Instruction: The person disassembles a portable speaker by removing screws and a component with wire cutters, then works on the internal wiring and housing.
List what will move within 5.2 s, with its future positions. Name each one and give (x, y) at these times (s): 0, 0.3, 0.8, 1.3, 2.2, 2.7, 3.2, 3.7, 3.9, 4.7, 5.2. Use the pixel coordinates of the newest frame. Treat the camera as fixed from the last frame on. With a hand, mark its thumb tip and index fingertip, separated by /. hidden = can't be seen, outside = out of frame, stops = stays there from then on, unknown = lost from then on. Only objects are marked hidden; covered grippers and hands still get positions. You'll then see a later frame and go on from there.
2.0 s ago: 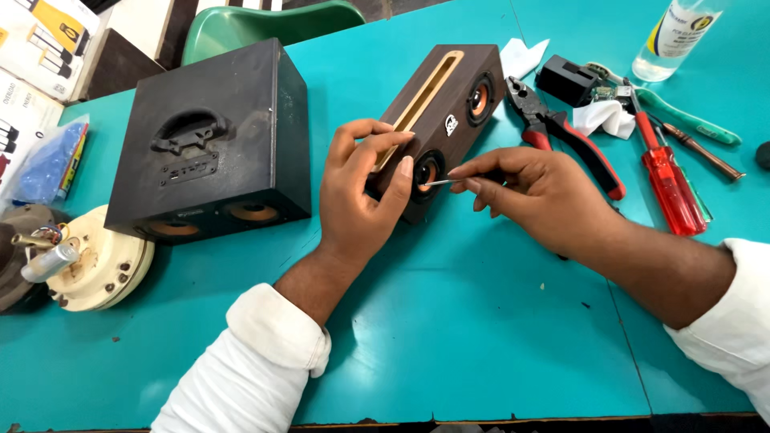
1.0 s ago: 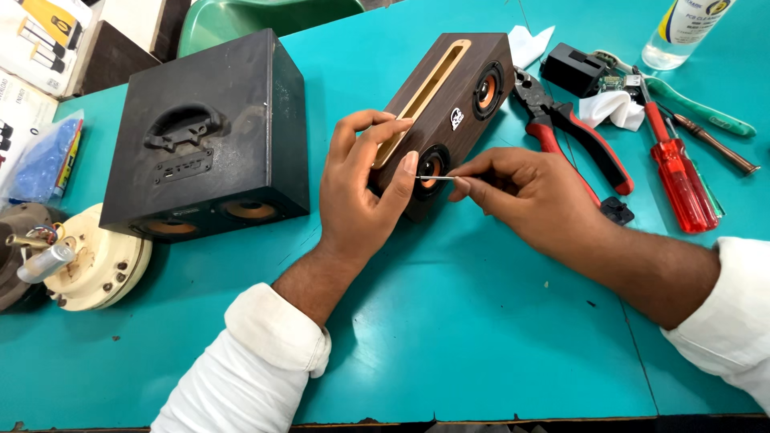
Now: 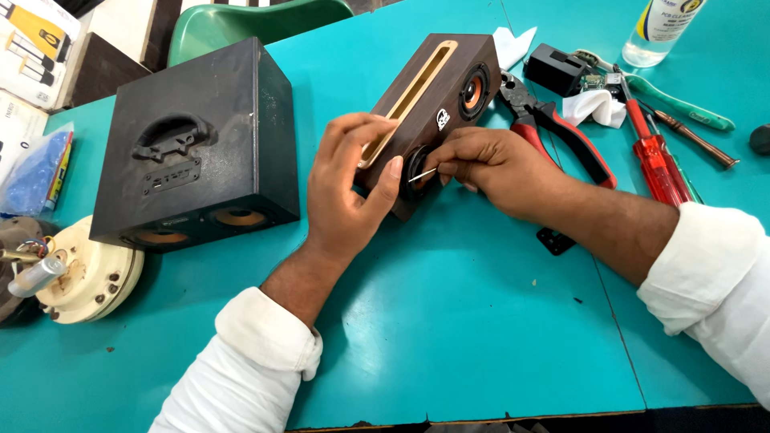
brown wooden speaker box: (430, 113) (430, 113) (430, 113) (417, 111) (413, 113) (416, 109) (411, 114) (405, 109) (405, 112) (410, 111) (403, 111)
round speaker driver with wires: (417, 171) (417, 171) (417, 171) (417, 171) (416, 168) (426, 167) (475, 152) (518, 181) (550, 162) (499, 191) (475, 214)
thin screwdriver with black cap: (427, 173) (424, 174) (449, 157) (492, 155) (586, 153) stops
left hand: (397, 158)/(391, 125) (399, 162)/(394, 130) (403, 169)/(394, 136) (400, 163)/(386, 134) (399, 155)/(382, 127) (402, 159)/(385, 132) (386, 152)/(369, 129) (373, 144)/(364, 123) (373, 147)/(363, 125) (390, 157)/(372, 133) (379, 154)/(364, 133)
right hand: (442, 170)/(426, 172) (441, 174)/(425, 175) (470, 157)/(467, 147) (571, 119)/(596, 125) (412, 214)/(431, 136) (426, 203)/(441, 138) (475, 170)/(477, 122) (519, 159)/(500, 161) (565, 129)/(537, 135) (490, 180)/(495, 171) (455, 231)/(477, 194)

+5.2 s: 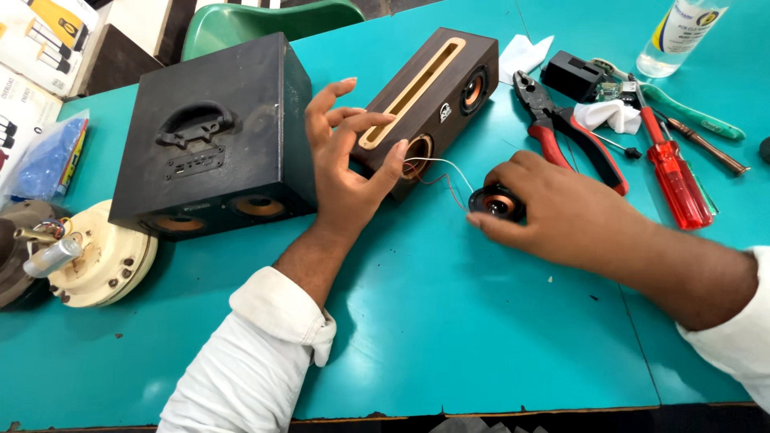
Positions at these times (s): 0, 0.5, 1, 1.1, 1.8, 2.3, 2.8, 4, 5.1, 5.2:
round speaker driver with wires: (497, 207) (493, 221) (493, 221) (493, 221) (487, 211) (492, 203) (493, 205) (452, 172) (454, 183) (455, 182)
left hand: (403, 145)/(389, 123) (415, 152)/(401, 131) (405, 142)/(387, 121) (396, 137)/(380, 117) (470, 202)/(450, 162) (491, 237)/(488, 168) (493, 238)/(493, 176) (417, 144)/(469, 171) (429, 150)/(469, 186) (425, 144)/(467, 191)
right hand: (474, 225)/(494, 190) (433, 186)/(431, 165) (479, 152)/(485, 145) (487, 148)/(493, 139) (514, 145)/(525, 136) (523, 117)/(528, 82) (544, 99)/(550, 72) (485, 197)/(479, 165) (529, 155)/(516, 152) (528, 156)/(520, 154)

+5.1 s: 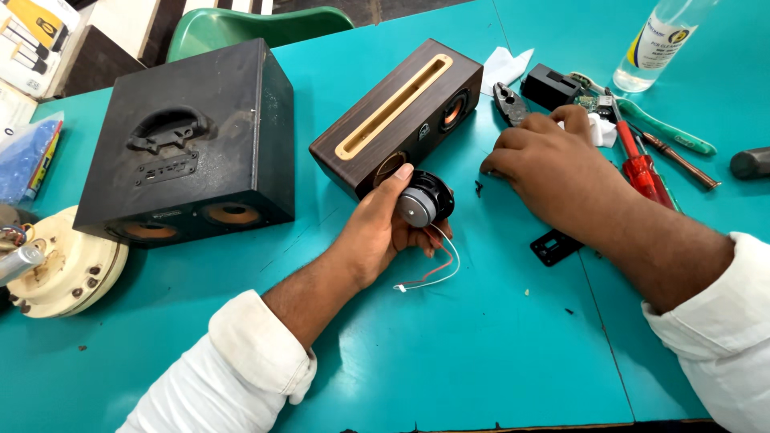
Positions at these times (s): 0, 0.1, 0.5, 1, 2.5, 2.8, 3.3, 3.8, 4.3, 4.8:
round speaker driver with wires: (425, 201) (425, 200) (428, 194) (436, 200) (434, 204) (429, 200) (455, 199) (459, 197) stops
left hand: (402, 166)/(443, 203) (398, 160)/(440, 209) (396, 159)/(446, 191) (443, 230)/(427, 175) (443, 230)/(401, 184) (437, 225)/(398, 177) (451, 234)/(440, 204) (448, 224)/(446, 205) (439, 221)/(449, 208) (439, 221)/(452, 209)
right hand: (504, 174)/(491, 170) (502, 175)/(495, 173) (488, 169)/(479, 155) (460, 219)/(446, 205) (462, 212)/(432, 210) (482, 215)/(435, 205) (458, 217)/(448, 167) stops

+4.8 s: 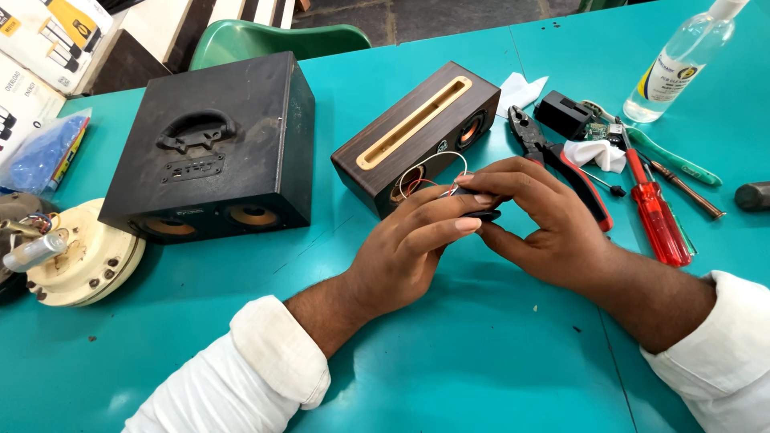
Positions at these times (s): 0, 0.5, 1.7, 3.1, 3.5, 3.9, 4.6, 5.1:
round speaker driver with wires: (478, 207) (470, 207) (652, 83) (357, 206) (380, 210) (336, 188) (327, 193) (327, 193)
left hand: (456, 231)/(474, 219) (456, 243)/(435, 178) (446, 211)/(439, 177) (396, 225)/(373, 160) (408, 229)/(394, 165) (362, 206)/(340, 153) (366, 199)/(337, 145) (416, 200)/(368, 128)
right hand: (475, 231)/(465, 180) (459, 262)/(457, 157) (581, 114)/(645, 49) (484, 211)/(494, 150) (481, 214)/(484, 158) (476, 217)/(475, 165) (482, 213)/(480, 165) (511, 158)/(520, 159)

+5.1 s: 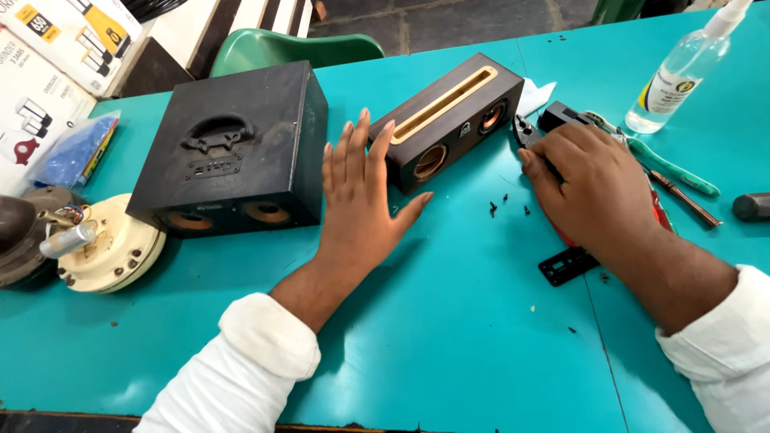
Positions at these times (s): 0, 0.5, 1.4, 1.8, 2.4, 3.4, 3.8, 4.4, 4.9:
brown wooden speaker box: (448, 118) (460, 122) (467, 160) (464, 161) (454, 154) (449, 139) stops
red and black pliers: (527, 133) (527, 133) (527, 133) (551, 166) (574, 138) (562, 170) (563, 165) (556, 158) (578, 145)
left hand: (429, 198)/(385, 126) (426, 191)/(397, 121) (434, 236)/(445, 175) (446, 227)/(453, 172) (430, 212)/(440, 160) (421, 195)/(424, 150) (422, 197)/(425, 152) stops
right hand: (523, 159)/(533, 160) (533, 154)/(533, 146) (555, 156)/(583, 165) (539, 198)/(575, 177) (582, 148)/(578, 170) (596, 191)/(573, 191) (600, 185)/(578, 186) (570, 211)/(595, 207) (601, 181)/(579, 197)

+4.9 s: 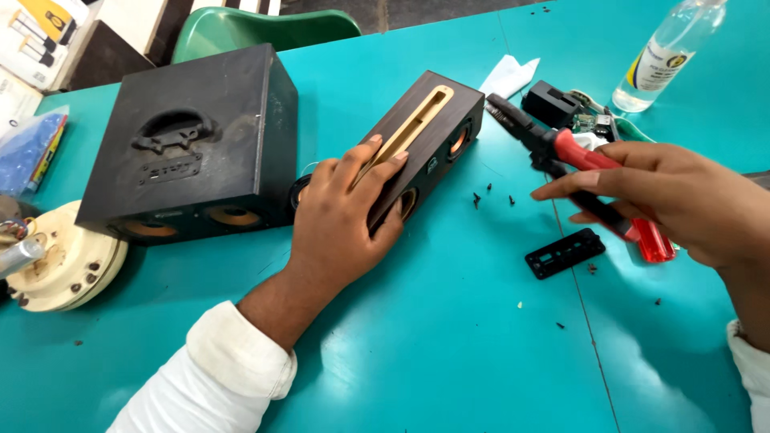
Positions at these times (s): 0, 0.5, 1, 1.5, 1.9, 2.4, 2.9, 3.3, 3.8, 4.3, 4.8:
red and black pliers: (553, 148) (537, 169) (530, 159) (555, 137) (539, 166) (547, 167) (547, 151) (539, 167) (537, 160) (550, 146) (542, 158)
right hand: (580, 174)/(558, 190) (575, 170)/(551, 202) (549, 193)/(565, 203) (576, 191)/(586, 190) (564, 181)/(544, 200) (573, 170)/(558, 191) (571, 189)/(589, 183) (565, 175)/(554, 191) (555, 187)/(563, 190) (576, 193)/(585, 192) (551, 182)/(556, 198)

